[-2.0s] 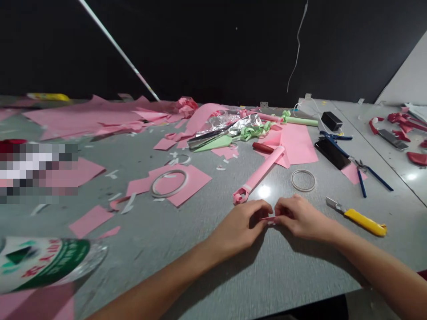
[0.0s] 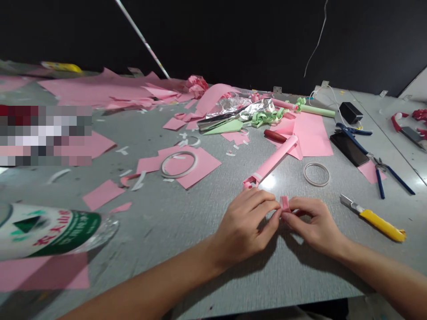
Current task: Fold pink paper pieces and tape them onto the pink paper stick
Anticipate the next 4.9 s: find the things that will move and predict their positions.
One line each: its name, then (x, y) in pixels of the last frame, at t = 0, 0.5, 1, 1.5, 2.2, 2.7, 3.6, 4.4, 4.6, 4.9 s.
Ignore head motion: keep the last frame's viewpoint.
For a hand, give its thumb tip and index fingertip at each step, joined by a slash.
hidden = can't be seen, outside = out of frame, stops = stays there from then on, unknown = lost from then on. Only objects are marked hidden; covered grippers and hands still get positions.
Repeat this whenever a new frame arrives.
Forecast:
left hand: (276, 208)/(281, 212) (276, 206)/(280, 212) (277, 208)/(282, 211) (278, 208)/(284, 212) (278, 208)/(283, 211) (279, 207)/(284, 211) (279, 208)/(283, 214) (277, 206)/(280, 213) (273, 202)/(274, 211) (258, 181)/(259, 186)
right hand: (281, 213)/(277, 222) (281, 214)/(276, 221) (280, 212)/(282, 222) (281, 212)/(284, 222) (281, 212)/(283, 221) (281, 211)/(284, 220) (281, 213)/(283, 221) (278, 212)/(278, 222) (279, 210)/(281, 219) (283, 207)/(286, 217)

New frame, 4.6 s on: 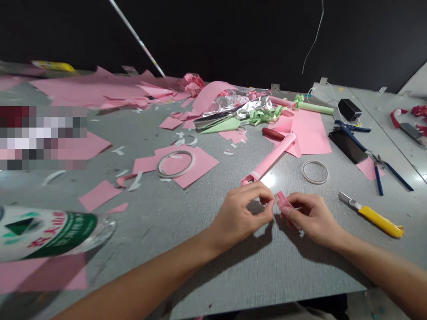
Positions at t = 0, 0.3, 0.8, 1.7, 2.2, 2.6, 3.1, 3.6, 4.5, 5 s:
folded pink paper strip: (284, 204) (287, 201) (288, 205) (294, 190) (297, 195) (297, 197) (297, 201) (296, 202) (299, 194) (288, 189)
left hand: (271, 200)/(272, 209) (256, 179)/(257, 185) (277, 198)/(279, 201) (282, 205)/(280, 216) (277, 205)/(277, 210) (275, 204)/(279, 209) (275, 204)/(278, 210) (274, 203)/(276, 212) (276, 206)/(278, 219) (279, 204)/(277, 218)
right hand: (277, 208)/(279, 217) (280, 205)/(284, 215) (281, 202)/(281, 208) (287, 198)/(286, 198) (281, 204)/(281, 210) (282, 206)/(279, 212) (279, 209)/(275, 213) (280, 209)/(274, 214) (284, 199)/(285, 211) (274, 216)/(278, 217)

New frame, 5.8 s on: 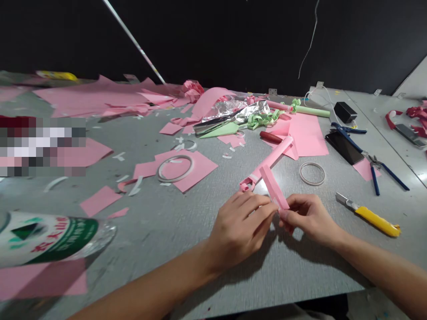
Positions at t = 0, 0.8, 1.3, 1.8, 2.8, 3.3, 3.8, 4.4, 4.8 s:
folded pink paper strip: (274, 188) (282, 193) (281, 194) (281, 194) (275, 190) (281, 186) (279, 195) stops
left hand: (269, 209)/(278, 211) (274, 208)/(278, 215) (275, 209)/(278, 215) (274, 210)/(279, 214) (269, 203)/(271, 214) (239, 172)/(244, 162) (252, 171)/(257, 170) (266, 186)/(268, 193) (268, 193)/(267, 193)
right hand: (275, 214)/(279, 220) (275, 215)/(270, 223) (275, 214)/(269, 222) (275, 214)/(270, 223) (275, 216)/(278, 221) (297, 204)/(300, 208) (301, 207)/(304, 209) (291, 189)/(289, 196) (289, 189)/(283, 190)

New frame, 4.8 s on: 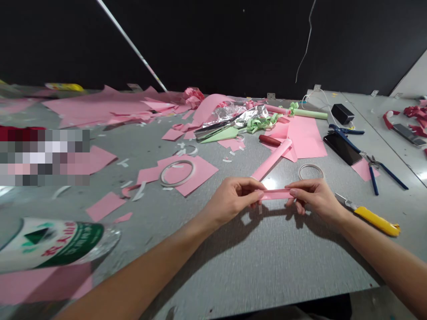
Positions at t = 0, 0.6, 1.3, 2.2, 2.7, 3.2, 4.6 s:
folded pink paper strip: (276, 195) (276, 195) (275, 195) (280, 203) stops
left hand: (267, 195)/(266, 195) (269, 191)/(267, 195) (271, 197)/(272, 195) (270, 201)/(274, 197) (274, 203)/(276, 192) (272, 202)/(271, 200) (272, 201)/(277, 206)
right hand: (287, 190)/(282, 192) (286, 192)/(281, 191) (287, 190)/(281, 195) (285, 198)/(284, 213) (278, 199)/(283, 210) (276, 206)/(279, 206) (281, 205)/(276, 205)

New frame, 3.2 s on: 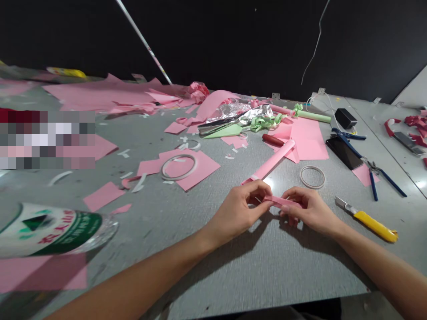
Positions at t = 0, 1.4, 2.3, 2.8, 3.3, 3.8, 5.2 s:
folded pink paper strip: (282, 204) (287, 204) (282, 200) (282, 194) (282, 202) (282, 210) (288, 202)
left hand: (274, 202)/(273, 199) (274, 201)/(279, 207) (280, 204)/(280, 204) (271, 196)/(274, 197) (280, 204)/(275, 219) (280, 210)/(280, 222) (274, 192)/(267, 207)
right hand: (278, 206)/(280, 207) (283, 206)/(278, 206) (287, 204)/(282, 204) (288, 194)/(288, 205) (282, 202)/(280, 209) (276, 212)/(286, 231) (278, 202)/(283, 216)

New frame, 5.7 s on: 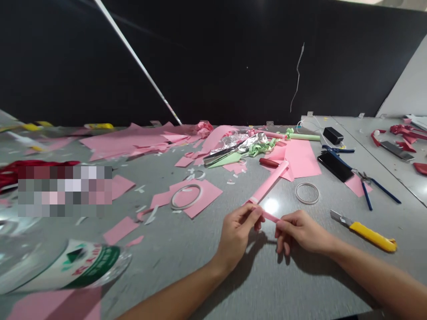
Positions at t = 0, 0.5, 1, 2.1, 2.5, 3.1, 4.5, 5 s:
folded pink paper strip: (269, 216) (269, 224) (282, 233) stops
thin white tape roll: (307, 193) (307, 193) (306, 192) (277, 218) (277, 215) (277, 218) (278, 213) (285, 207)
left hand: (261, 207)/(262, 222) (256, 205)/(260, 214) (272, 216)/(273, 209) (275, 224)/(272, 225) (278, 228)/(268, 227) (272, 225)/(275, 222) (271, 225)/(276, 229) (274, 225)/(275, 216)
right hand: (271, 223)/(277, 243) (269, 252)/(292, 263) (302, 200)/(300, 202) (288, 232)/(284, 243) (287, 235)/(280, 244) (288, 232)/(287, 247) (277, 229)/(276, 239) (279, 224)/(277, 230)

